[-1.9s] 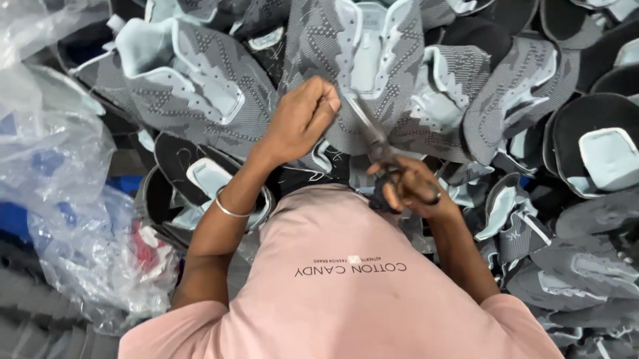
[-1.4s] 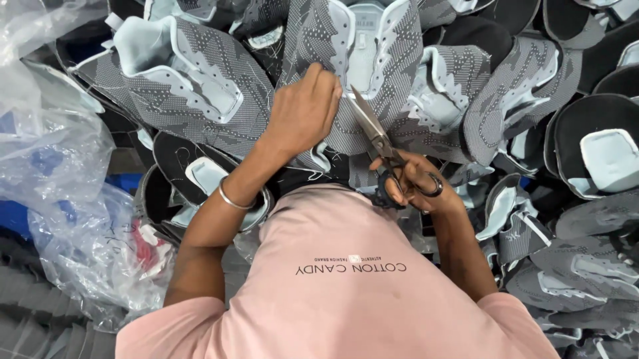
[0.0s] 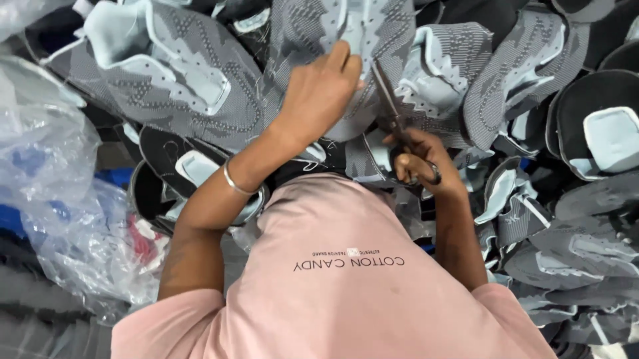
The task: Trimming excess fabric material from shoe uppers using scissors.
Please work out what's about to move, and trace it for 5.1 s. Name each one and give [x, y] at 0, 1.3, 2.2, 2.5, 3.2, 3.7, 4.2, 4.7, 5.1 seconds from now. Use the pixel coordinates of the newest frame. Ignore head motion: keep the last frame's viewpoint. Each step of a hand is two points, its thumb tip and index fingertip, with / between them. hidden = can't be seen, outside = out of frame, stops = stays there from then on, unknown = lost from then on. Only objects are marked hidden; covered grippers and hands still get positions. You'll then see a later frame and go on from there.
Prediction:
large metal scissors: [397, 128] [379, 132] [431, 78] [472, 73] [475, 53] [484, 52] [456, 36] [423, 56] [438, 44]
grey knit shoe upper with light blue tongue: [354, 45] [361, 55] [355, 52] [411, 55] [337, 57] [334, 75] [374, 62] [368, 75] [371, 81]
left hand: [361, 83]/[348, 69] outside [268, 38]/[272, 40] [349, 154]/[272, 32] [375, 135]/[408, 98] [274, 125]/[269, 90] [276, 64]/[265, 41] [354, 94]/[345, 39] [344, 95]/[335, 63]
right hand: [399, 156]/[387, 142] [378, 165]/[374, 157] [409, 119]/[425, 109] [430, 112]/[441, 91] [421, 102]/[440, 58] [422, 98]/[439, 65] [409, 89]/[415, 42] [400, 111]/[394, 57] [391, 108]/[395, 52]

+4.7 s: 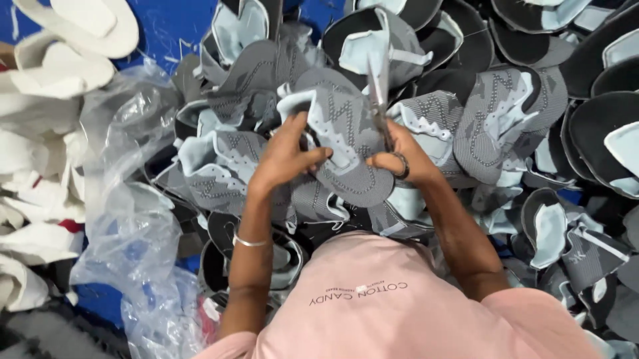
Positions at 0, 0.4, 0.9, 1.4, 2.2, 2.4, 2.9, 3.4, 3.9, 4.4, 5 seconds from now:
large metal scissors: [380, 118] [379, 107] [397, 76] [368, 152] [382, 152] [380, 151] [380, 147] [374, 148] [368, 142] [369, 147] [366, 147]
grey knit shoe upper with light blue tongue: [337, 138] [336, 140] [320, 124] [331, 99] [340, 122] [339, 124] [340, 125] [340, 124] [337, 119] [338, 107] [317, 159]
left hand: [331, 152]/[319, 120] [325, 154]/[316, 136] [297, 141]/[292, 131] [299, 133]/[305, 131] [286, 134]/[296, 138] [288, 135]/[299, 135] [292, 133]/[300, 137] [292, 134]/[303, 128] [293, 138]/[305, 133] [293, 137]/[305, 131] [275, 119]/[289, 122]
right hand: [373, 158]/[363, 123] [358, 155]/[355, 120] [369, 114]/[379, 98] [367, 175]/[380, 151] [401, 155]/[396, 141] [398, 157]/[397, 143] [395, 155]/[403, 139] [390, 154]/[396, 140] [377, 156]/[393, 150] [373, 160]/[386, 141] [387, 160]/[384, 142]

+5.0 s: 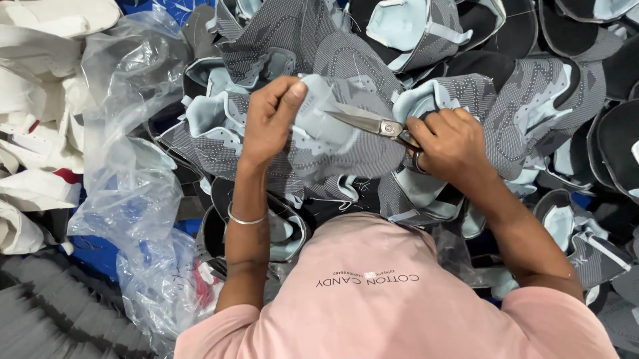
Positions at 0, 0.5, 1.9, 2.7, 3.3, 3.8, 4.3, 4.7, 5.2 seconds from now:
large metal scissors: [389, 129] [388, 125] [489, 72] [418, 109] [430, 99] [462, 70] [420, 61] [463, 63] [403, 58]
grey knit shoe upper with light blue tongue: [341, 135] [346, 143] [345, 85] [363, 84] [375, 80] [337, 74] [333, 89] [343, 77] [329, 150]
left hand: [300, 86]/[313, 91] [308, 86]/[315, 105] [249, 85]/[252, 61] [354, 120]/[362, 106] [394, 168]/[358, 100] [324, 118]/[319, 88] [301, 117]/[327, 103] [308, 109]/[318, 103] [306, 133]/[316, 118]
right hand: [410, 145]/[410, 125] [413, 129]/[408, 113] [425, 109]/[436, 90] [387, 108]/[373, 85] [396, 106]/[384, 85] [398, 105]/[421, 70] [387, 101]/[395, 80] [402, 98]/[422, 76] [361, 97]/[373, 69]

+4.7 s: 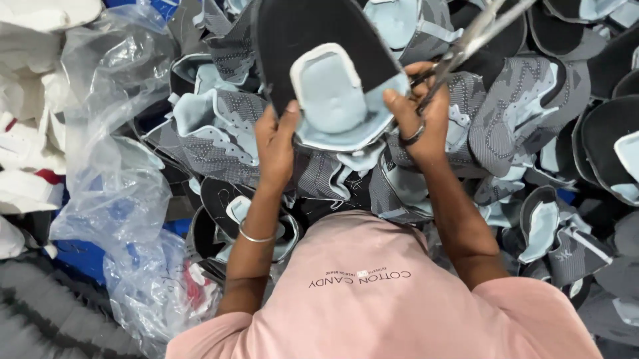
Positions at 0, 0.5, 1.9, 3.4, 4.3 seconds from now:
large metal scissors: [449, 60] [389, 55] [342, 155] [418, 121] [420, 125]
grey knit shoe upper with light blue tongue: [329, 75] [316, 150] [273, 173] [358, 82] [302, 68]
left hand: [294, 108]/[304, 102] [293, 132]/[303, 116] [271, 109]/[256, 81] [290, 126]/[268, 112] [283, 142]/[288, 126]
right hand: [390, 96]/[409, 73] [348, 95]/[360, 66] [339, 178]/[347, 167] [390, 127]/[380, 75] [388, 138]/[422, 116]

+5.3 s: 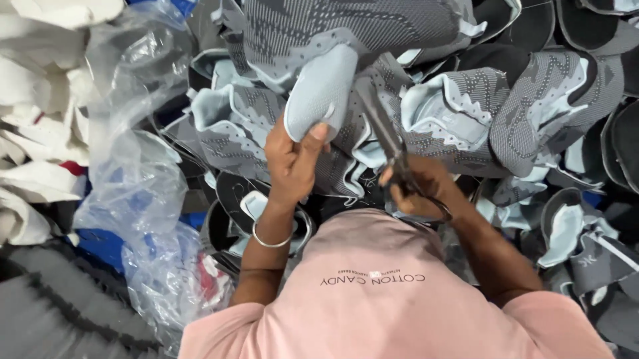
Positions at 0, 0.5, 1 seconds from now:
large metal scissors: [396, 155] [380, 172] [378, 175]
right hand: [398, 207]/[385, 185] [405, 212]/[372, 202] [404, 214]/[374, 209]

